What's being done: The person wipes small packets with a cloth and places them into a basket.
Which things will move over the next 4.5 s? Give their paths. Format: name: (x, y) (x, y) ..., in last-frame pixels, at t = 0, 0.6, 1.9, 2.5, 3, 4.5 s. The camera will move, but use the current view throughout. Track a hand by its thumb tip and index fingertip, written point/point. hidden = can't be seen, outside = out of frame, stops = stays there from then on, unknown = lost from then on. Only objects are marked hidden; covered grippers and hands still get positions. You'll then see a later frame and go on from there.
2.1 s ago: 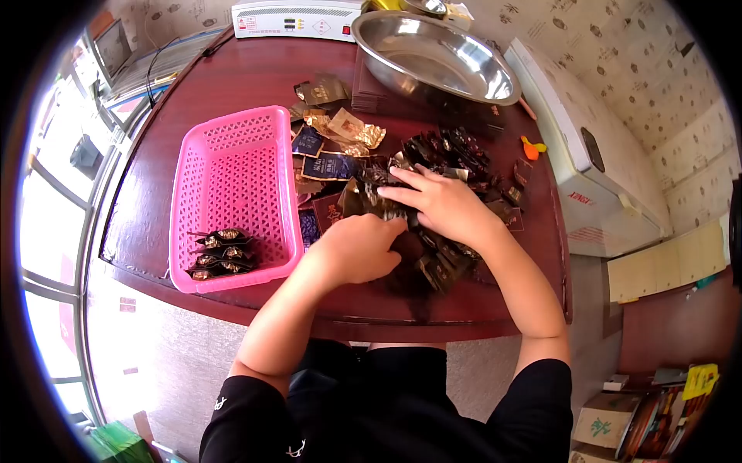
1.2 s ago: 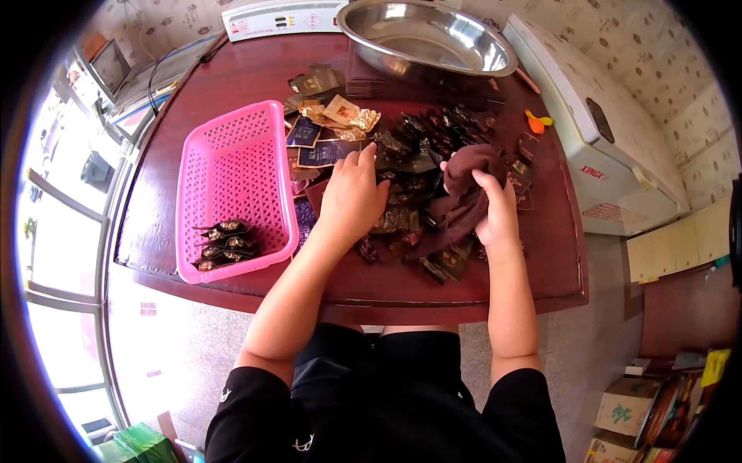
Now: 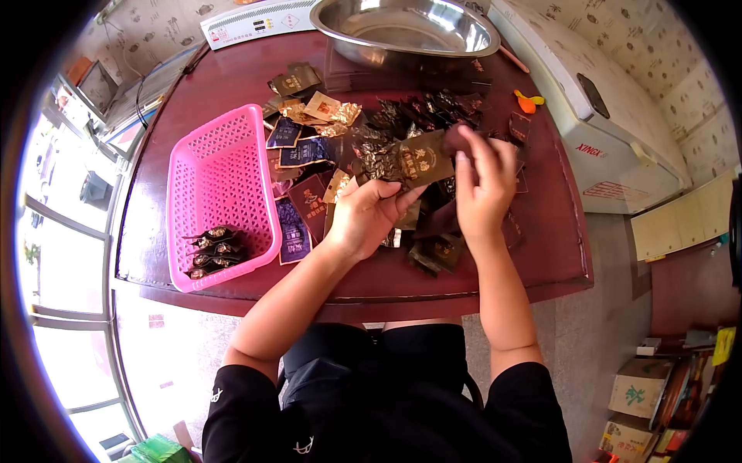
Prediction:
dark brown cloth: (457, 145) (398, 178) (414, 175) (455, 161) (431, 205) (391, 198)
olive-brown foil packet: (406, 161) (425, 166) (405, 178) (410, 170) (410, 183) (386, 148)
left hand: (394, 184)/(409, 152) (360, 160)/(403, 147) (365, 159)/(412, 151) (390, 165)/(395, 152) (390, 171)/(407, 163) (360, 150)/(401, 139)
right hand: (462, 156)/(463, 129) (398, 199)/(382, 171) (418, 186)/(415, 161) (452, 161)/(457, 144) (404, 204)/(430, 188) (395, 209)/(383, 199)

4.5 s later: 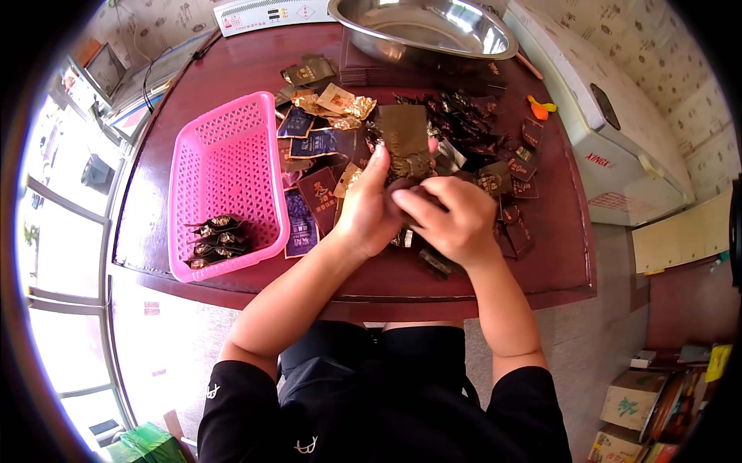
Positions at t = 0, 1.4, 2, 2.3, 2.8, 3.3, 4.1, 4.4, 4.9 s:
dark brown cloth: (408, 194) (497, 169) (458, 191) (483, 175) (437, 186) (440, 204) (452, 197) (442, 193) (469, 178)
olive-brown foil packet: (405, 144) (445, 189) (436, 161) (447, 183) (428, 147) (288, 142) (232, 224) (231, 217) (231, 217)
olive-brown foil packet: hidden hidden hidden hidden hidden (392, 210) (392, 210) (392, 210) (408, 171)
left hand: (378, 144)/(420, 136) (425, 171)/(455, 171) (444, 202)/(423, 138) (441, 202)/(435, 177) (418, 165)/(415, 174) (247, 166)/(250, 151) (220, 220)/(221, 211) (328, 223)/(329, 199) (395, 189)/(397, 170)
right hand: (411, 207)/(401, 195) (493, 156)/(503, 140) (442, 195)/(450, 172) (472, 162)/(480, 147) (441, 190)/(436, 168) (433, 206)/(432, 189) (441, 177)/(453, 160) (432, 178)/(442, 163) (499, 148)/(491, 147)

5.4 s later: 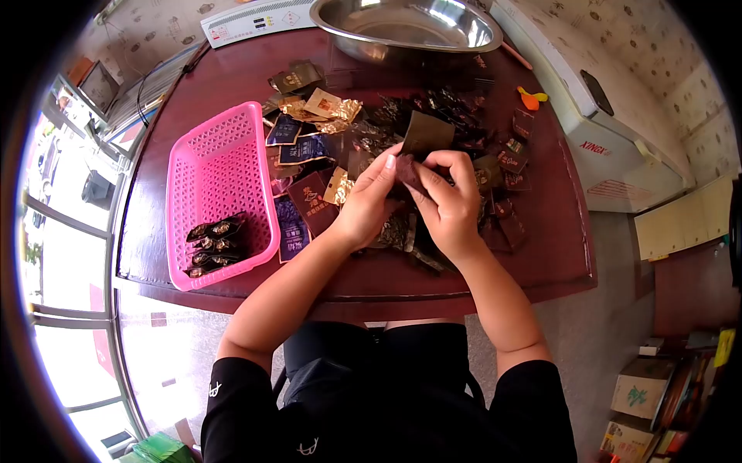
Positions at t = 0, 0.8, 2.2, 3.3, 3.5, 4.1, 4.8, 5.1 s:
dark brown cloth: (414, 174) (382, 201) (398, 198) (385, 210) (398, 189) (433, 146) (448, 149) (397, 209)
olive-brown foil packet: (422, 141) (383, 136) (382, 151) (390, 153) (397, 139) (423, 183) (402, 160) (390, 149)
left hand: (389, 159)/(411, 144) (357, 141)/(403, 129) (361, 155)/(392, 146) (369, 157)/(395, 155) (356, 147)/(396, 141) (403, 171)/(426, 166) (367, 147)/(407, 148) (369, 147)/(398, 144)
right hand: (412, 187)/(409, 165) (385, 218)/(371, 202) (397, 212)/(393, 193) (384, 218)/(373, 211) (403, 195)/(394, 187) (426, 162)/(433, 138) (447, 161)/(449, 146) (401, 227)/(394, 213)

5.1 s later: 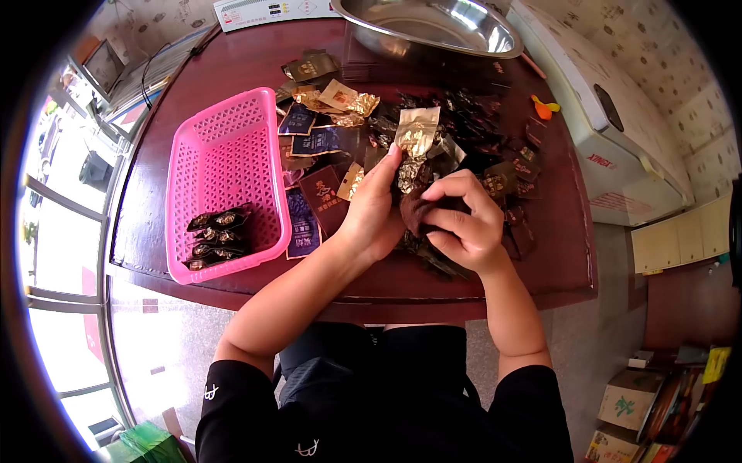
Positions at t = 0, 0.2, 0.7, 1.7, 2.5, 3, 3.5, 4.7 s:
dark brown cloth: (422, 212) (438, 196) (437, 194) (437, 182) (463, 200) (455, 185) (448, 189) (445, 190)
olive-brown foil packet: (415, 148) (432, 159) (426, 158) (449, 155) (283, 157) (212, 176) (222, 196) (222, 207)
left hand: (396, 145)/(425, 144) (413, 156)/(441, 156) (409, 154)/(435, 153) (389, 165)/(445, 167) (269, 183)/(263, 148) (199, 180)/(195, 159) (194, 206)/(209, 191) (198, 241)/(227, 198)
right hand: (424, 230)/(421, 215) (437, 210)/(439, 195) (437, 212)/(436, 194) (440, 194)/(435, 184) (473, 163)/(475, 148) (460, 168)/(461, 154) (457, 169)/(458, 156) (449, 171)/(449, 156)

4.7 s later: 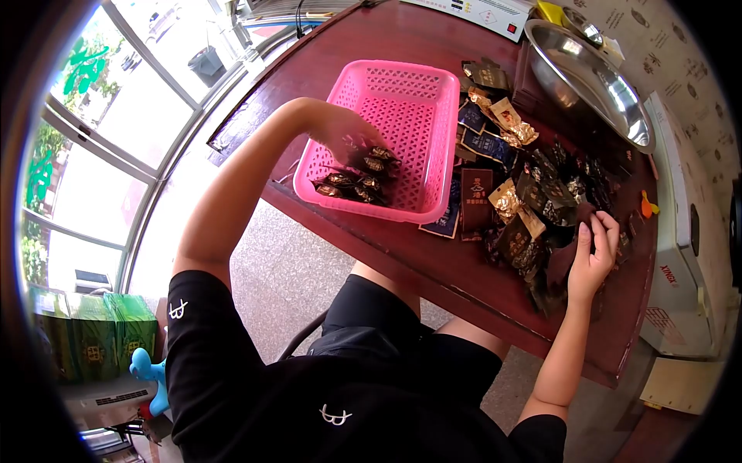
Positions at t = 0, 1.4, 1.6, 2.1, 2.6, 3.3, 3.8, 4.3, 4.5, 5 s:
dark brown cloth: (575, 237) (585, 240) (589, 248) (572, 203) (586, 243) (554, 200) (616, 231) (580, 228) (553, 233) (566, 224)
olive-brown foil packet: (519, 244) (519, 244) (519, 244) (551, 179) (557, 198) (552, 176) (557, 223) (542, 176) (552, 183) (564, 191)
left hand: (339, 170)/(385, 148) (507, 236)/(500, 197) (518, 244)/(502, 229) (561, 175)/(566, 186) (564, 182)/(558, 192) (546, 181)/(570, 187) (561, 196)/(582, 217) (541, 162)/(570, 168) (549, 177)/(575, 186) (560, 188)/(581, 203)
right hand: (585, 224)/(589, 213) (603, 224)/(601, 214) (614, 225)/(607, 215) (557, 229)/(571, 204) (579, 228)/(587, 211) (537, 235)/(549, 210) (620, 225)/(627, 214) (570, 237)/(571, 233) (550, 241)/(552, 236) (561, 230)/(568, 223)

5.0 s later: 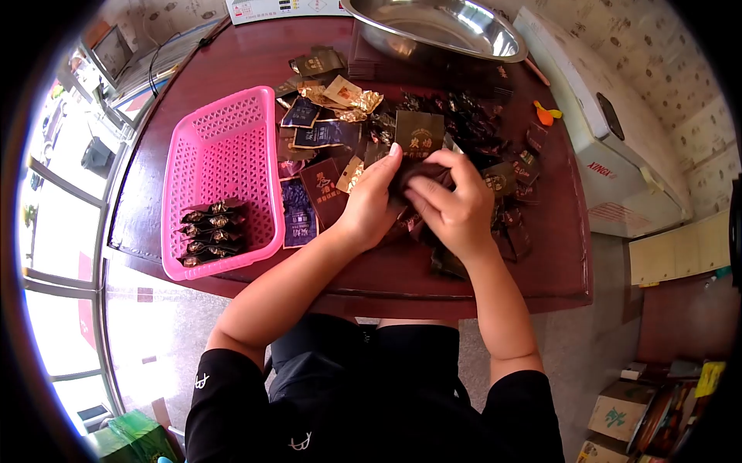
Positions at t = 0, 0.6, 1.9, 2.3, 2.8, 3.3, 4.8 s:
dark brown cloth: (420, 178) (420, 203) (468, 174) (436, 199) (446, 192) (423, 180) (428, 193)
olive-brown foil packet: (419, 141) (399, 155) (428, 185) (416, 170) (423, 179) (408, 158) (398, 136)
left hand: (393, 144)/(431, 147) (383, 136)/(412, 143) (415, 161)/(435, 175) (408, 149)/(422, 167) (417, 159)/(430, 173) (403, 151)/(422, 146) (372, 135)/(421, 131)
right hand: (418, 187)/(420, 177) (413, 216)/(413, 204) (450, 180)/(449, 171) (436, 199)/(435, 191) (445, 192)/(444, 184) (404, 201)/(410, 177) (419, 202)/(427, 190)

